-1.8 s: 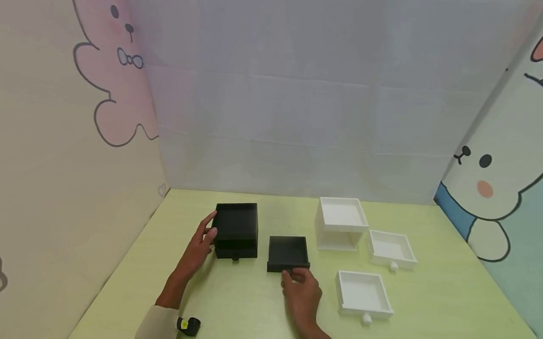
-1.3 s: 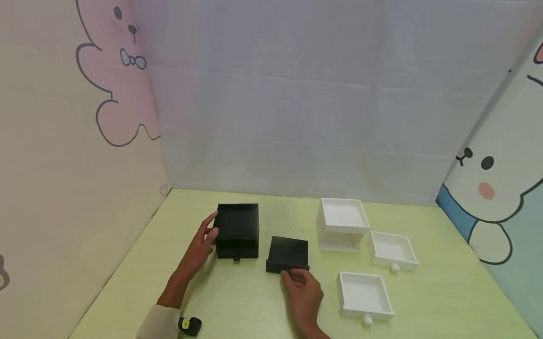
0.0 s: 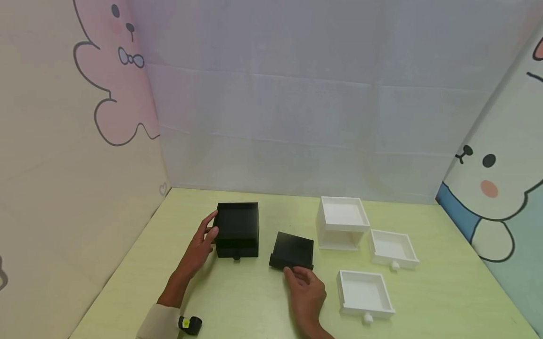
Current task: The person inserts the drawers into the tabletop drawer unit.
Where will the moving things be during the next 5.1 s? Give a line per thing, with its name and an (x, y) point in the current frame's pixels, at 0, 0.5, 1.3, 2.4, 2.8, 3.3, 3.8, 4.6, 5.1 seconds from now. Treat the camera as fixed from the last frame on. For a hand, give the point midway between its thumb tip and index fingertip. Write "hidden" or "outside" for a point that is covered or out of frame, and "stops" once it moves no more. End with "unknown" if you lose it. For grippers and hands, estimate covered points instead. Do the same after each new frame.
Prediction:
black drawer with knob: (292, 251) (293, 249) (288, 251) (282, 255) (281, 255) (272, 258) (264, 262) (256, 263) (247, 265)
right hand: (286, 269) (287, 268) (283, 271) (277, 276) (276, 278) (269, 281) (260, 285) (252, 286) (244, 288)

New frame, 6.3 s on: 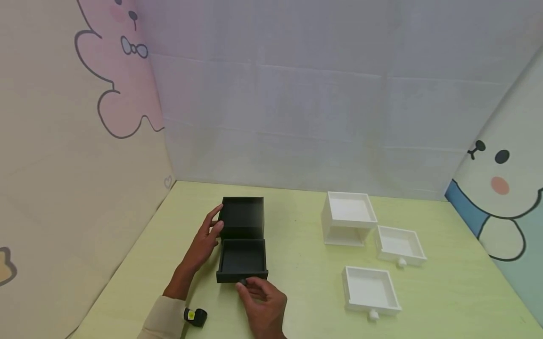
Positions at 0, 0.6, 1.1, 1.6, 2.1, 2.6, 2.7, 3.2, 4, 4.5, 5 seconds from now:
black drawer with knob: (243, 260) (240, 257) (238, 256) (237, 254) (237, 253) (240, 249) stops
right hand: (239, 282) (236, 278) (235, 275) (233, 274) stops

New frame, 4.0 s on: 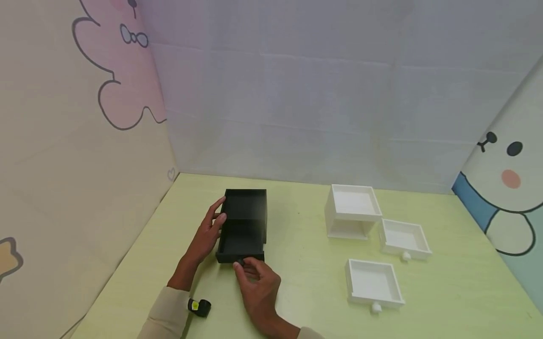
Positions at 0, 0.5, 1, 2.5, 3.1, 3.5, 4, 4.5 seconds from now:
black drawer with knob: (241, 242) (241, 243) (242, 242) (242, 236) (242, 234) stops
right hand: (236, 263) (237, 263) (237, 263) (236, 255) (236, 252) (236, 249) stops

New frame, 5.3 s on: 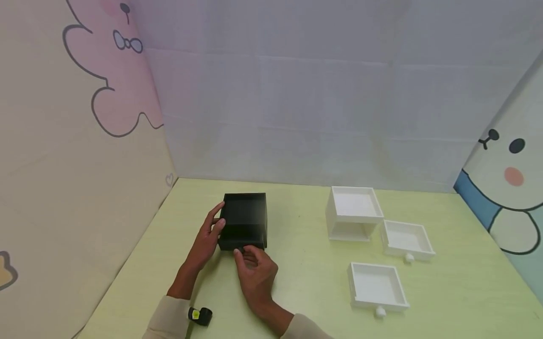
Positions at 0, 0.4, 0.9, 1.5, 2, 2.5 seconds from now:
right hand: (237, 251) (239, 248) (238, 246) (238, 243) (240, 238) (240, 237)

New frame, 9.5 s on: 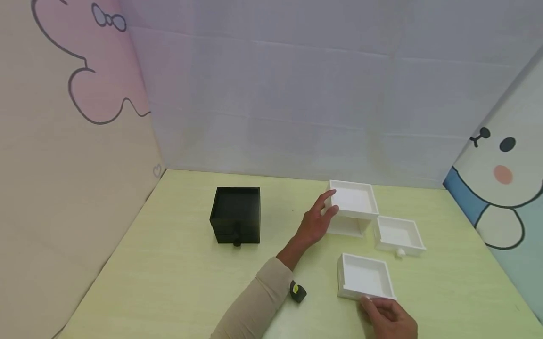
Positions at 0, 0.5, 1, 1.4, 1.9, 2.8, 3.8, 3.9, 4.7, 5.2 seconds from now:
white drawer with knob: (367, 277) (366, 275) (364, 270) (362, 265) (359, 261) (357, 250) (353, 245) (353, 244) (352, 241) (350, 240)
right hand: (364, 301) (363, 300) (362, 297) (361, 292) (357, 285) (354, 274) (351, 267) (351, 266) (349, 261) (347, 260)

